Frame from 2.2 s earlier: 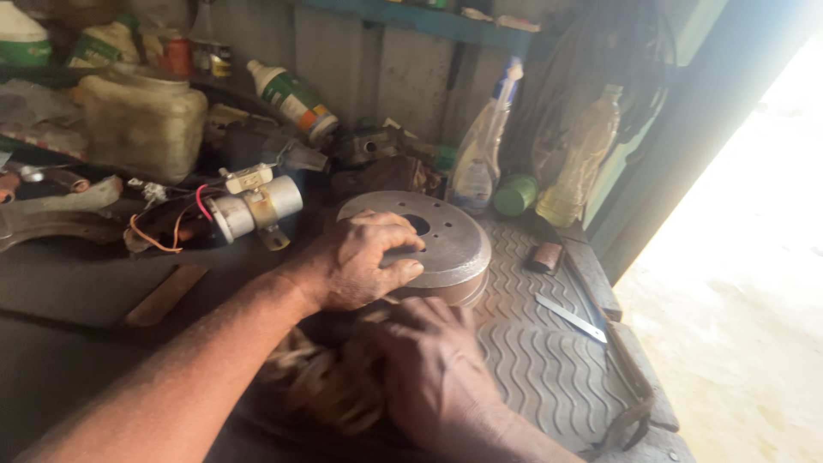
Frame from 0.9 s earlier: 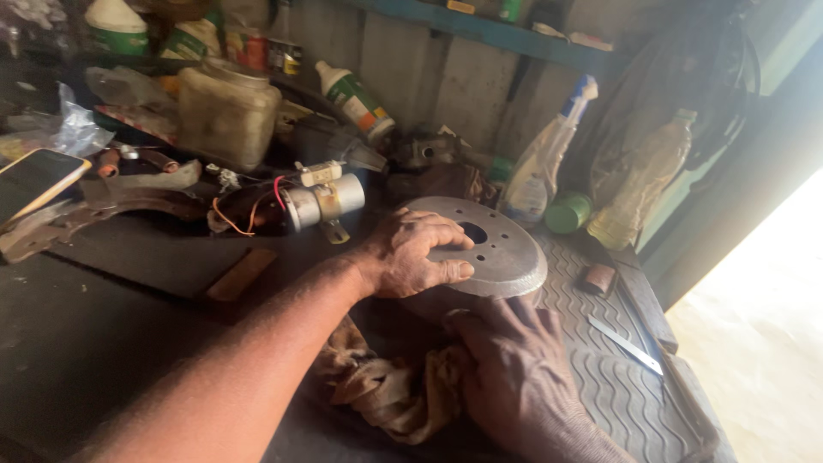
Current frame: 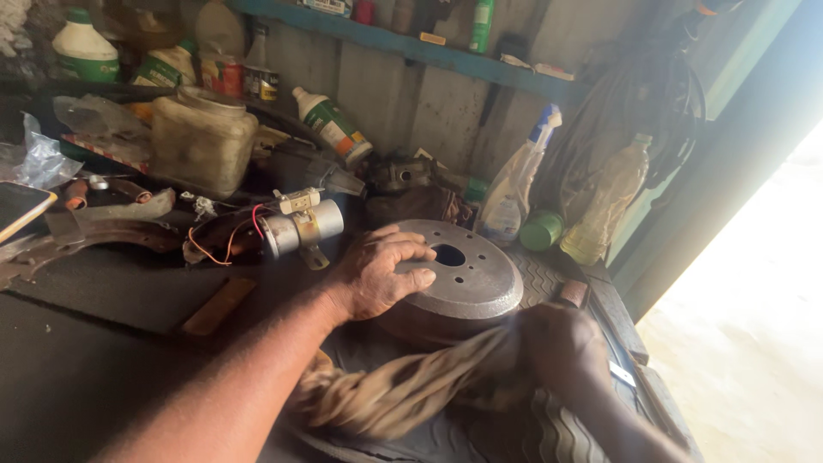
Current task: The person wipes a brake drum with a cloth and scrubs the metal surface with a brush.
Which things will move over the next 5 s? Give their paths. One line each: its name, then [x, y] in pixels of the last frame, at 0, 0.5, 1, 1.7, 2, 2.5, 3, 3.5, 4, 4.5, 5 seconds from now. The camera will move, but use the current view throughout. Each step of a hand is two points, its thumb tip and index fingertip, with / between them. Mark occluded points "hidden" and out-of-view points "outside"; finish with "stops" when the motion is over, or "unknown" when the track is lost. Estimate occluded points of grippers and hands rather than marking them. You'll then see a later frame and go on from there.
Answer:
round metal brake drum: [447, 283] [446, 283] [444, 284] [448, 279] [442, 279] [478, 308] [472, 316] stops
dirty brown cloth rag: [405, 386] [467, 385] [506, 369] [510, 374] [502, 379] [544, 406] [540, 404] [522, 283] [504, 305] [521, 325] [445, 324]
left hand: [431, 278]/[428, 255] [425, 275]/[400, 221] [414, 243]/[378, 212] [391, 209]/[385, 206] [397, 213]/[380, 210] [428, 222]/[420, 220] [378, 207]/[387, 210] [353, 193]/[379, 211] [358, 196]/[383, 211] stops
right hand: [528, 319]/[522, 318] [528, 265]/[520, 249] [479, 227]/[478, 249] [430, 209]/[432, 225] [435, 221]/[441, 233] [506, 269]/[518, 265] [428, 253]/[435, 236] [376, 298]/[372, 288] [365, 380]/[348, 315] [431, 423]/[390, 395] [361, 299]/[355, 287]

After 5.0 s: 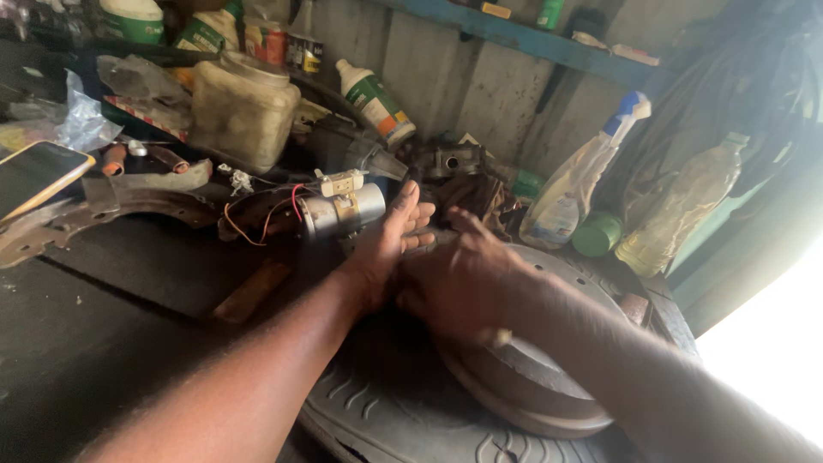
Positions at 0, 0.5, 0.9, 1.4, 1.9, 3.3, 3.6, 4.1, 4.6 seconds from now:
round metal brake drum: [530, 337] [530, 337] [530, 337] [530, 337] [530, 337] [530, 337] [530, 337] [530, 337] [562, 330]
dirty brown cloth rag: [495, 337] [647, 420] [653, 413] [645, 435] [648, 428] [693, 378] [480, 226] [409, 155] [415, 260]
left hand: [409, 187]/[427, 206] [406, 189]/[428, 207] [432, 202]/[445, 214] [436, 204]/[454, 229] [440, 205]/[451, 221] [459, 183]/[466, 189] [452, 144]/[495, 152] [437, 171]/[413, 134] [541, 416]/[554, 300]
right hand: [405, 301]/[396, 285] [520, 240]/[512, 264] [583, 302]/[565, 273] [442, 306]/[438, 254] [546, 258]/[541, 241] [774, 273]/[790, 266] [509, 168]/[514, 117] [630, 287]/[618, 267] [647, 377]/[632, 365]

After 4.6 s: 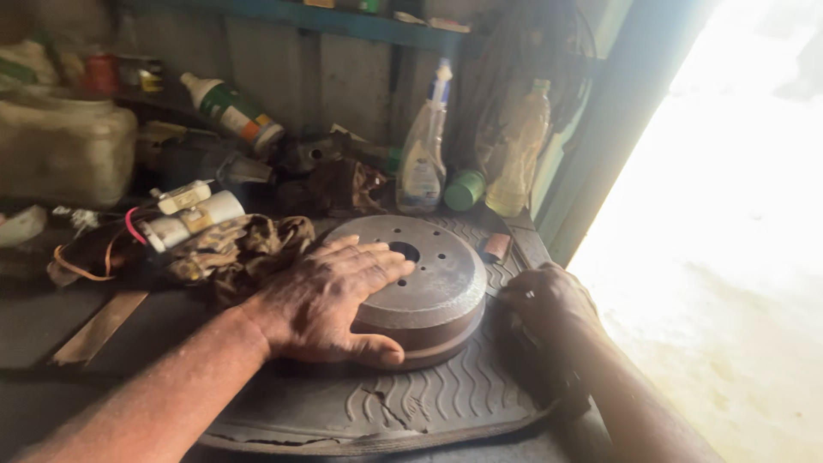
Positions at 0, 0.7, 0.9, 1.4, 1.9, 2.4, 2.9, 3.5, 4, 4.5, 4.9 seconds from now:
round metal brake drum: [401, 286] [395, 281] [384, 277] [375, 277] [379, 275] stops
thin flat metal blade: hidden hidden hidden hidden hidden [491, 269] [480, 299] [462, 296] [469, 289] [473, 285] [470, 293]
left hand: [397, 363]/[403, 263] [437, 337]/[404, 251] [459, 315]/[405, 230] [413, 334]/[381, 246] [396, 335]/[382, 244] [413, 323]/[379, 243] stops
right hand: [519, 306]/[507, 300] [503, 300]/[511, 293] [512, 292]/[511, 293] [516, 270]/[520, 266] [510, 269]/[518, 269] [500, 281]/[500, 278] [485, 290]/[481, 281] [462, 283]/[460, 282] [473, 280]/[470, 279] [466, 281]/[464, 283] [479, 271]/[475, 269]

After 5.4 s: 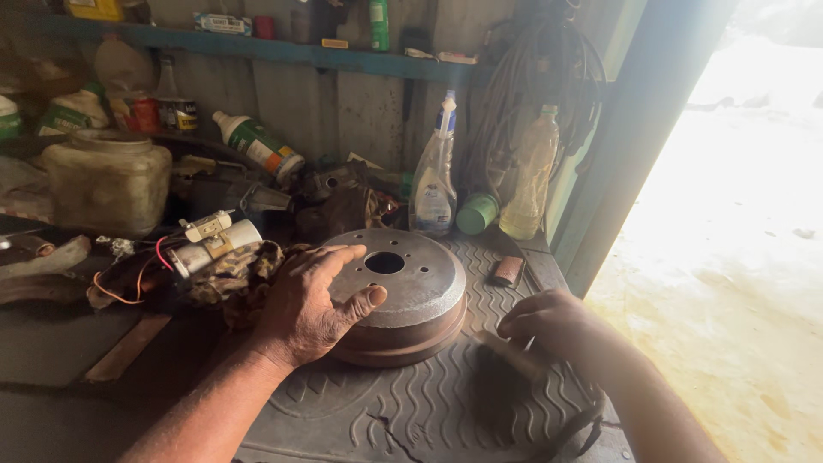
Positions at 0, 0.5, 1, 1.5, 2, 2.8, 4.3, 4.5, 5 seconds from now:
small reddish-brown sandpaper pad: [507, 271] [511, 263] [516, 255] [519, 248] [534, 248] [467, 297] [471, 289] [469, 281] hidden
left hand: [385, 296]/[357, 249] [387, 309]/[366, 270] [394, 314]/[372, 267] [421, 351]/[390, 266] [453, 328]/[413, 254] [444, 290]/[419, 262] [443, 288]/[421, 261] [439, 289]/[417, 273] [440, 289]/[417, 269]
right hand: [524, 331]/[509, 324] [488, 274]/[497, 263] [511, 270]/[513, 246] [511, 261]/[528, 241] [515, 257]/[529, 247] [475, 276]/[471, 275] [512, 255]/[480, 272] [506, 267]/[476, 263] [494, 277]/[464, 281]

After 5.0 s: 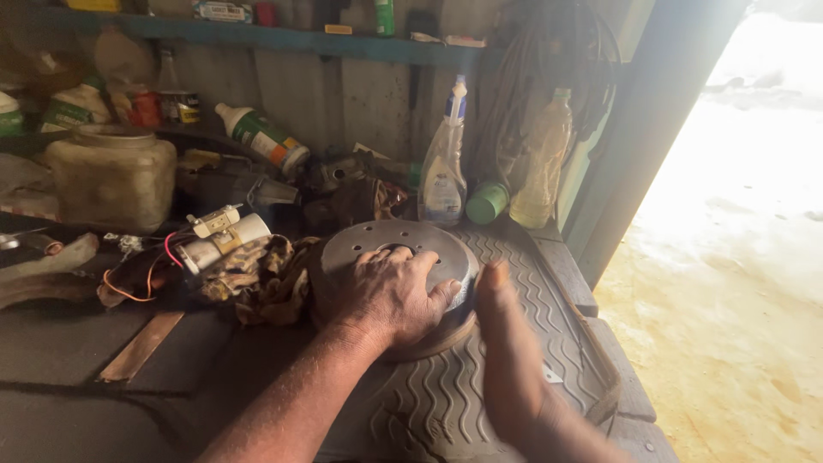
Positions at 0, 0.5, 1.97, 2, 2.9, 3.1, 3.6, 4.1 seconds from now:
right hand: [512, 275]/[478, 278] [515, 276]/[474, 280] [462, 302]/[470, 287] [459, 306]/[471, 292] [489, 287]/[450, 284] [473, 284]/[467, 274] [438, 315]/[471, 285] [435, 295]/[468, 265]

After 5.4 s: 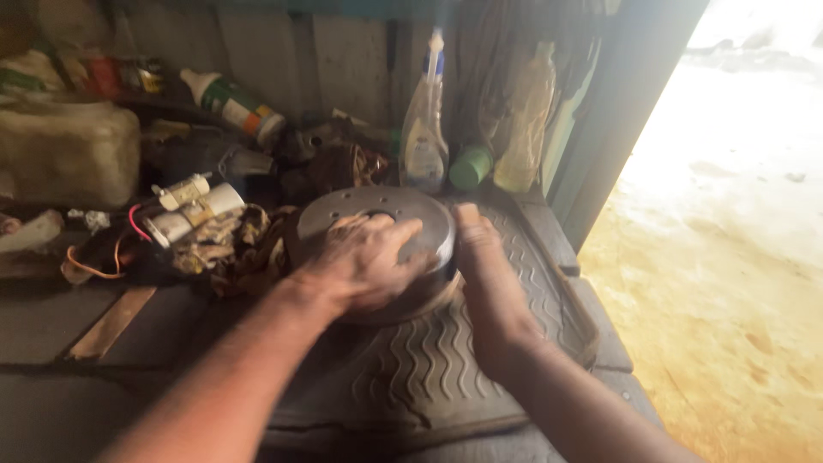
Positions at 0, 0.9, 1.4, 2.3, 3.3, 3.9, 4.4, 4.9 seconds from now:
left hand: [431, 260]/[413, 223] [448, 293]/[409, 218] [439, 318]/[410, 223] [436, 298]/[415, 227] [440, 306]/[409, 223] [434, 303]/[414, 223] [446, 306]/[414, 223] [447, 311]/[413, 223]
right hand: [469, 226]/[467, 226] [489, 222]/[470, 227] [500, 208]/[470, 227] [438, 249]/[469, 237] [447, 239]/[480, 235] [410, 251]/[455, 223] [425, 247]/[463, 221] [416, 251]/[472, 218]

